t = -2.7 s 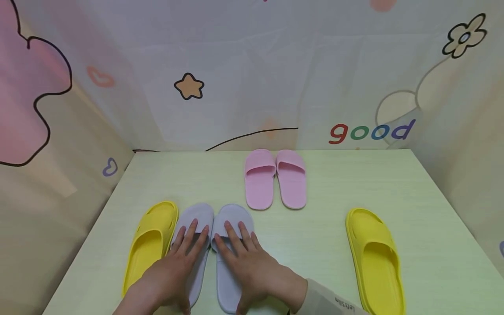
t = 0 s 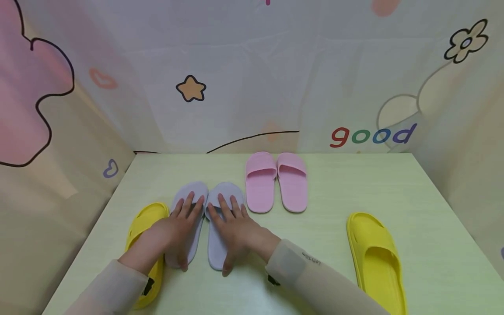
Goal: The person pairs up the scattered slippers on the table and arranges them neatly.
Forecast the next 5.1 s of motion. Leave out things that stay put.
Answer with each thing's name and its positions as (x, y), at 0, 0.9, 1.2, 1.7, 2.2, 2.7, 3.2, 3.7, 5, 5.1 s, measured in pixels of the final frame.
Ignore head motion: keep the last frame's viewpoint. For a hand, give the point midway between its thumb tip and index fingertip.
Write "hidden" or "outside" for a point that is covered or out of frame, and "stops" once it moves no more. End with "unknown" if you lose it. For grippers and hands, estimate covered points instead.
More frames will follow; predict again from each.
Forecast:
lavender slipper: (186, 223) (186, 211) (187, 208) (188, 201) (189, 196) (190, 192) (191, 189) (192, 185) stops
lavender slipper: hidden (224, 213) (224, 210) (224, 204) (225, 198) (226, 193) (226, 189) stops
left hand: (205, 227) (204, 215) (204, 211) (205, 205) (205, 199) (206, 195) unknown

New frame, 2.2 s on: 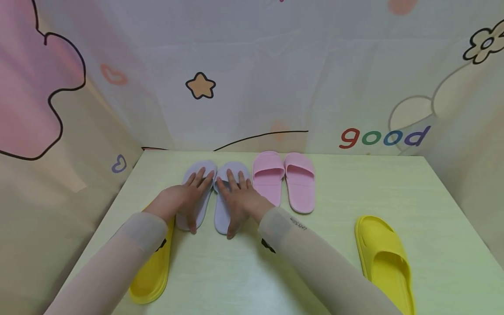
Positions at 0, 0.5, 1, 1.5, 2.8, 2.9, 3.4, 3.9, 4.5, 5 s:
lavender slipper: (196, 194) (197, 190) (198, 186) stops
lavender slipper: (232, 197) (232, 191) (233, 188) stops
right hand: (227, 203) (227, 197) (228, 194) (229, 192) stops

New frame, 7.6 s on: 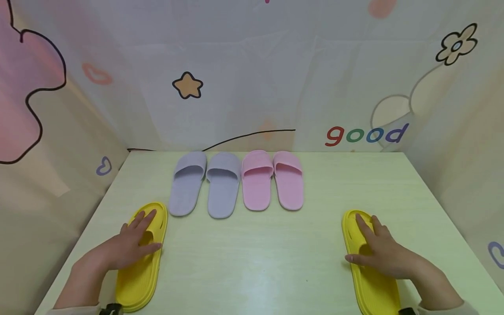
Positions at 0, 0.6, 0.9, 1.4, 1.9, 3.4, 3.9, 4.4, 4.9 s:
yellow slipper: (142, 254) (142, 254) (142, 254) (143, 257) (146, 263) (163, 267) (168, 268) (175, 267) (181, 266)
yellow slipper: (372, 262) (371, 260) (371, 261) (370, 261) (370, 262) (360, 263) (356, 264) (351, 263) (345, 262)
left hand: (169, 223) (166, 235) (166, 234) (168, 237) (171, 241) (187, 248) (192, 248) (198, 248) (203, 248)

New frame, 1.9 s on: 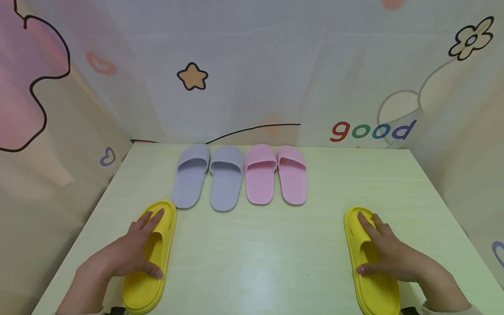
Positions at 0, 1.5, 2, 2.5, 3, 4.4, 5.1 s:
yellow slipper: (150, 255) (166, 259) (171, 260) (178, 259) (184, 258) (201, 258) (211, 259)
yellow slipper: (373, 259) (363, 260) (359, 260) (354, 259) (348, 259) (332, 259) (326, 258)
left hand: (174, 234) (190, 240) (195, 241) (201, 241) (206, 241) (222, 242) (233, 244)
right hand: (352, 233) (342, 235) (338, 234) (333, 234) (327, 234) (311, 233) unknown

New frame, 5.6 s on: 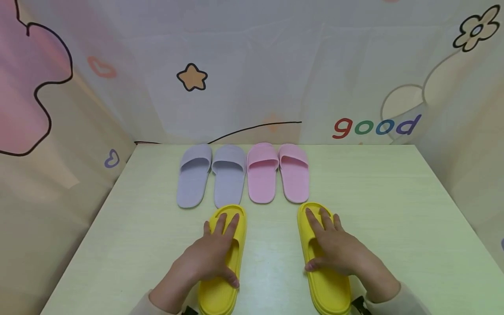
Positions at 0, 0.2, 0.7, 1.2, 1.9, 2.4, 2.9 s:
yellow slipper: (223, 258) (227, 257) (234, 257) (240, 256) (246, 254) (252, 254) (255, 254)
yellow slipper: (324, 256) (322, 256) (317, 256) (310, 256) (302, 257) (298, 256) (297, 256)
left hand: (243, 242) (246, 242) (254, 239) (259, 238) (266, 236) (271, 235) (273, 235)
right hand: (304, 232) (302, 232) (297, 232) (290, 232) (284, 231) (281, 231) (280, 230)

